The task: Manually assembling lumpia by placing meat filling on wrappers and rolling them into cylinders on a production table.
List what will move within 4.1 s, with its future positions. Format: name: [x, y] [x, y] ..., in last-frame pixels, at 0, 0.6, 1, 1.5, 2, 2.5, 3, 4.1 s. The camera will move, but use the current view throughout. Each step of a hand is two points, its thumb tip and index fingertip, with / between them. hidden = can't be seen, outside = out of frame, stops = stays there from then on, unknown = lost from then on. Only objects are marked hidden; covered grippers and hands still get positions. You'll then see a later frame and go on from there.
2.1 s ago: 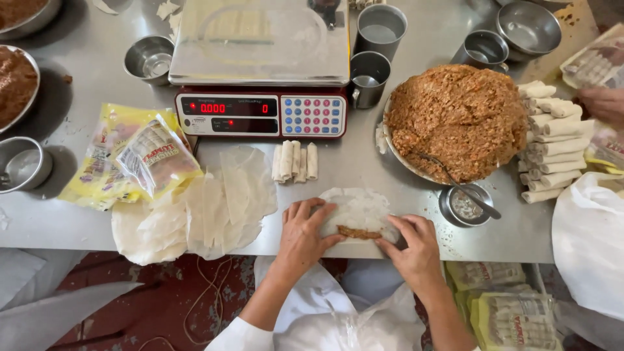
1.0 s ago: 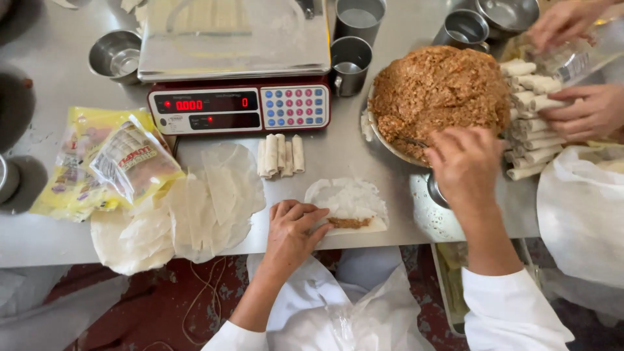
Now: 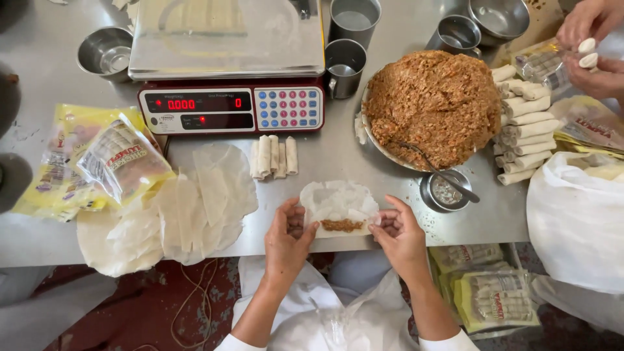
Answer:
lumpia wrapper rolled with filling: [339, 210] [339, 204] [340, 205] [339, 205] [342, 202] [338, 196] [341, 197] [308, 153]
left hand: [314, 227]/[295, 202] [355, 232]/[348, 212] [348, 231]/[351, 214] [343, 234]/[350, 209] [341, 234]/[341, 215] [338, 214]/[338, 201] [331, 203]/[335, 186] [305, 164]/[298, 151]
right hand: [375, 227]/[391, 197] [389, 210]/[386, 183] [378, 207]/[378, 173] [348, 227]/[352, 217] [349, 220]/[350, 221] [340, 209]/[343, 202] [344, 190]/[343, 187] [348, 195]/[351, 180]

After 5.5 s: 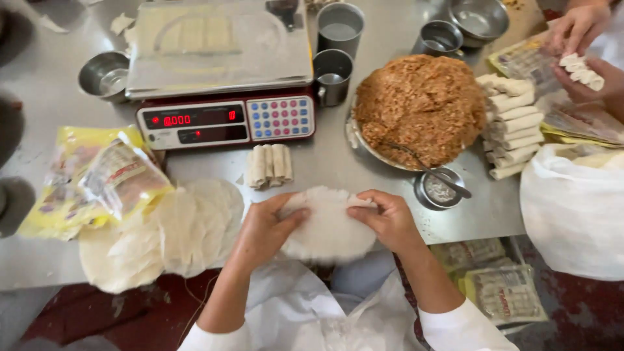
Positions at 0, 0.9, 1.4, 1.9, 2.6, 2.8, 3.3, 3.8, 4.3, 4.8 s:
metal spoon: [426, 169] [426, 169] [426, 169] [416, 146] [416, 152] [406, 157] [368, 227] [426, 172] stops
lumpia wrapper rolled with filling: [327, 224] [336, 213] [327, 213] [337, 212] [339, 213] [339, 213] [339, 212] [338, 212] [335, 217] [339, 223]
left hand: [310, 217]/[309, 198] [354, 279]/[366, 227] [354, 281]/[361, 232] [352, 280]/[372, 231] [353, 280]/[373, 232] [356, 275]/[370, 228] [339, 233]/[332, 207] [328, 237]/[323, 212] [300, 229]/[292, 221] [308, 241]/[286, 213]
right hand: [354, 214]/[357, 206] [400, 204]/[411, 188] [326, 218]/[324, 193] [436, 161]/[423, 151] [432, 168]/[423, 160] [419, 172]/[411, 165] [391, 235]/[374, 234] [395, 195]/[396, 182] [371, 223]/[379, 214] [376, 235]/[395, 206]

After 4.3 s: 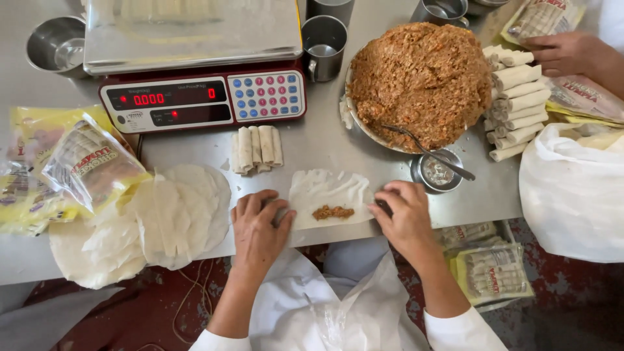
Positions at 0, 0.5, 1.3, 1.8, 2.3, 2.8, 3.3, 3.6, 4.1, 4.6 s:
lumpia wrapper rolled with filling: [331, 200] [335, 207] [331, 206] [330, 210] [324, 198] [319, 191] [328, 187] [325, 180] [250, 131] [255, 139]
left hand: [293, 214]/[284, 205] [302, 227]/[278, 196] [330, 223]/[330, 210] [333, 239]/[330, 222] [332, 208]/[328, 209] [320, 218]/[327, 192] [315, 187]/[316, 180] [321, 187]/[318, 168] [259, 141]/[245, 132] [179, 204]/[154, 191]
right hand: [369, 206]/[376, 197] [373, 218]/[394, 188] [335, 235]/[337, 228] [344, 229]/[340, 224] [333, 215]/[332, 207] [334, 194]/[332, 191] [340, 181]/[337, 181] [334, 184]/[329, 171] [331, 191]/[331, 178] [331, 195]/[329, 185]

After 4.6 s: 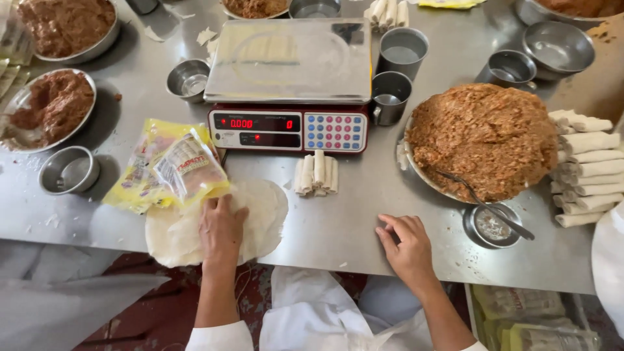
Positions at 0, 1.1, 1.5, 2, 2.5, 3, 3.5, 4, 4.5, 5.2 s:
torn lumpia wrapper rolled with filling: [234, 216] [381, 232] [361, 273] [362, 280] [367, 246] [353, 272] [372, 290] [382, 235] [381, 232] [376, 231]
left hand: [246, 211]/[229, 197] [365, 247]/[361, 225] [349, 236]/[356, 228] [363, 244]/[367, 239] [352, 220]/[348, 219] [350, 243]/[354, 234] [369, 250]/[372, 252] [344, 253]/[346, 256] [386, 293]/[410, 254] [384, 304]/[410, 258]
right hand: [379, 228]/[379, 218] [382, 244]/[366, 237] [388, 300]/[387, 285] [384, 279]/[385, 266] [420, 257]/[412, 237] [394, 288]/[394, 274] [393, 288]/[386, 279] [413, 263]/[398, 262] [459, 230]/[478, 217] [397, 216]/[394, 197]

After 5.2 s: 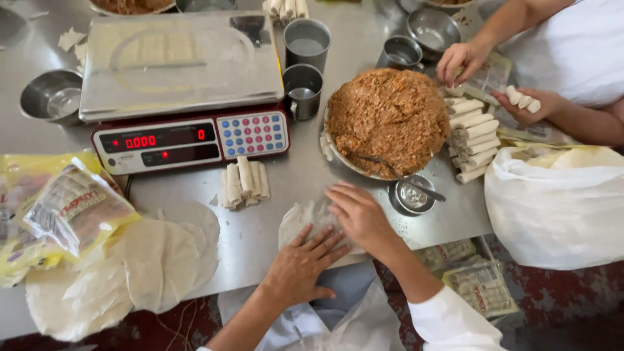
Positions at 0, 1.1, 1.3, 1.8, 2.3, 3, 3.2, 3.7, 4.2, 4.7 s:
metal spoon: [402, 178] [376, 168] [366, 216] [404, 172] [404, 180] stops
torn lumpia wrapper rolled with filling: [314, 228] [323, 228] [329, 230] [327, 227] [324, 229] [322, 228] [324, 227] [323, 225] [323, 220] [322, 214]
left hand: [336, 297]/[350, 246] [342, 279]/[344, 234] [321, 248]/[303, 206] [331, 244]/[330, 240] [310, 255]/[304, 229] [324, 241]/[317, 230] [329, 241]/[327, 228] [324, 242]/[324, 229] [324, 229]/[322, 228] [320, 224]/[322, 216]
right hand: [331, 209]/[325, 191] [391, 179]/[383, 171] [384, 224]/[370, 219] [422, 192]/[409, 178] [344, 236]/[348, 235] [340, 242]/[339, 212] [345, 239]/[342, 212] [335, 243]/[332, 239] [332, 221]/[334, 221] [328, 218]/[326, 217]

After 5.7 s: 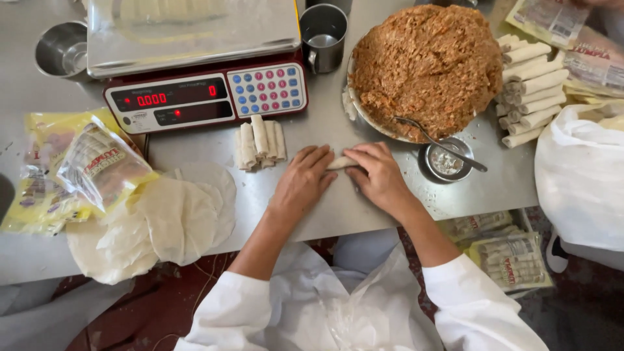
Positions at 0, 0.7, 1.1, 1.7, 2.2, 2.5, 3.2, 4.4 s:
torn lumpia wrapper rolled with filling: [341, 162] [252, 141] [260, 135] stops
thin round lumpia wrapper: hidden [173, 218] [163, 219] [318, 237] [336, 216] [340, 215] [342, 192] [332, 196]
left hand: [336, 174]/[334, 154] [257, 139]/[243, 134] [163, 204]/[133, 202] [316, 217]/[314, 187] [310, 252]/[309, 231] [316, 193]/[311, 192] [308, 216]/[307, 198] [364, 259]/[372, 214]
right hand: [346, 169]/[345, 151] [323, 197]/[325, 183] [320, 199]/[319, 192] [344, 217]/[338, 199] [378, 238]/[361, 227] [368, 196]/[372, 194] [383, 206]/[381, 193] [328, 191]/[321, 166]

